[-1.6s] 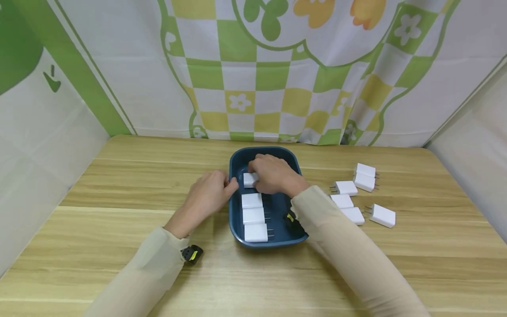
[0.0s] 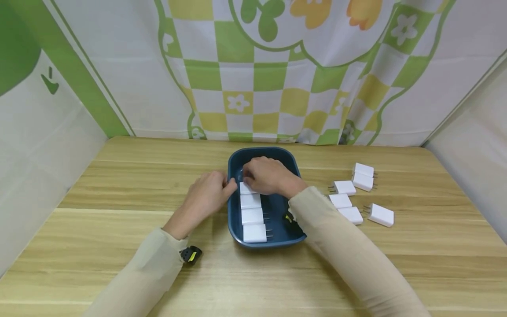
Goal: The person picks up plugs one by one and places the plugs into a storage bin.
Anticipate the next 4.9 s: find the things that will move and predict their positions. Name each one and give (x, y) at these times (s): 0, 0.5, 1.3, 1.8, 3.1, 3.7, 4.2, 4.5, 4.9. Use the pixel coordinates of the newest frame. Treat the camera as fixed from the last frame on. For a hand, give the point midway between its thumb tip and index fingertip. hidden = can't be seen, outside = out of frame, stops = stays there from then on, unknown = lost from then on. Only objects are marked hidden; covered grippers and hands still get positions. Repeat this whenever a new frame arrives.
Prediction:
right hand: (238, 178) (237, 170) (261, 173) (284, 174) (346, 174) (350, 180) stops

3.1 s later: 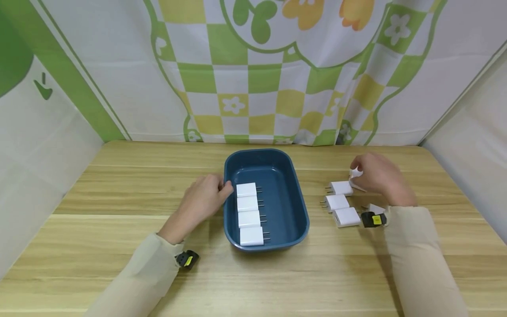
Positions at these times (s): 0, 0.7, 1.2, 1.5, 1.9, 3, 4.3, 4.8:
white plug: (356, 180) (357, 180) (358, 183) (358, 185) (359, 180) (338, 168) (267, 165) (255, 167)
right hand: (343, 174) (347, 181) (349, 184) (348, 185) (349, 184) (326, 170) (259, 166) (248, 167)

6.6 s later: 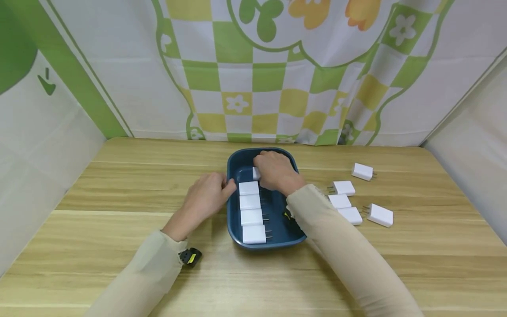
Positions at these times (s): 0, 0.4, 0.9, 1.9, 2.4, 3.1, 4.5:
right hand: (253, 174) (254, 174) (247, 170) (245, 171) (244, 166) (241, 159) (316, 158)

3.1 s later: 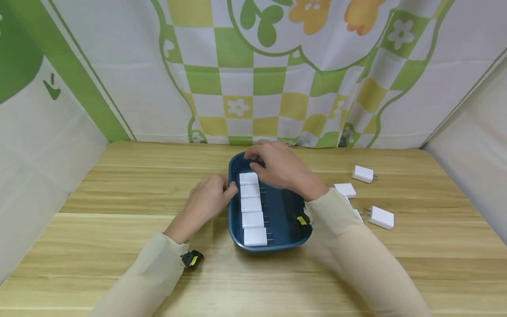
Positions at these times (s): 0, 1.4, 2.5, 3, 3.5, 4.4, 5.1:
white plug: (364, 174) hidden (362, 171) (360, 173) (359, 174) (359, 174) (354, 160)
right hand: (242, 161) (317, 161) (348, 169) (351, 174) (353, 174) (352, 174) (341, 160)

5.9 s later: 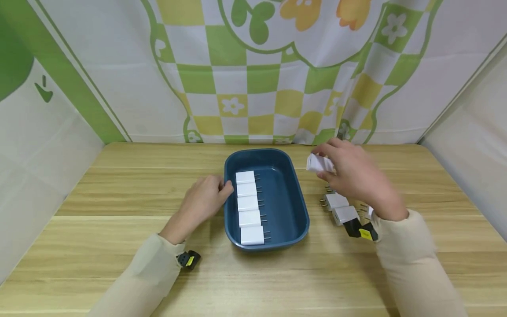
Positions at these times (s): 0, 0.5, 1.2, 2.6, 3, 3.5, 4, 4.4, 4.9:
white plug: (319, 164) (293, 185) (279, 215) (279, 232) stops
right hand: (307, 165) (282, 184) (270, 214) (273, 230) (273, 231) (270, 232) (270, 222) (286, 197) (305, 183)

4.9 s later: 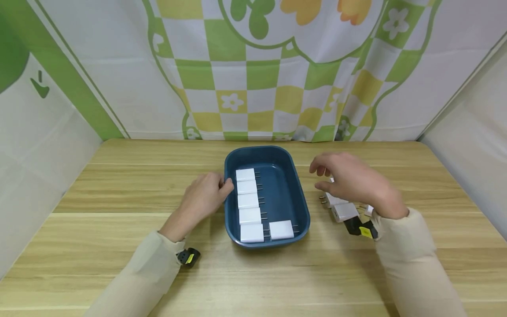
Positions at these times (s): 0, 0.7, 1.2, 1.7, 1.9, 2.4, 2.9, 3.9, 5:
white plug: (340, 183) (340, 183) (338, 183) (337, 181) (337, 182) (338, 179) (338, 168) (315, 171) (281, 198)
right hand: (305, 180) (327, 176) (329, 178) (329, 180) (329, 180) (328, 179) (326, 169) (303, 171) (272, 198)

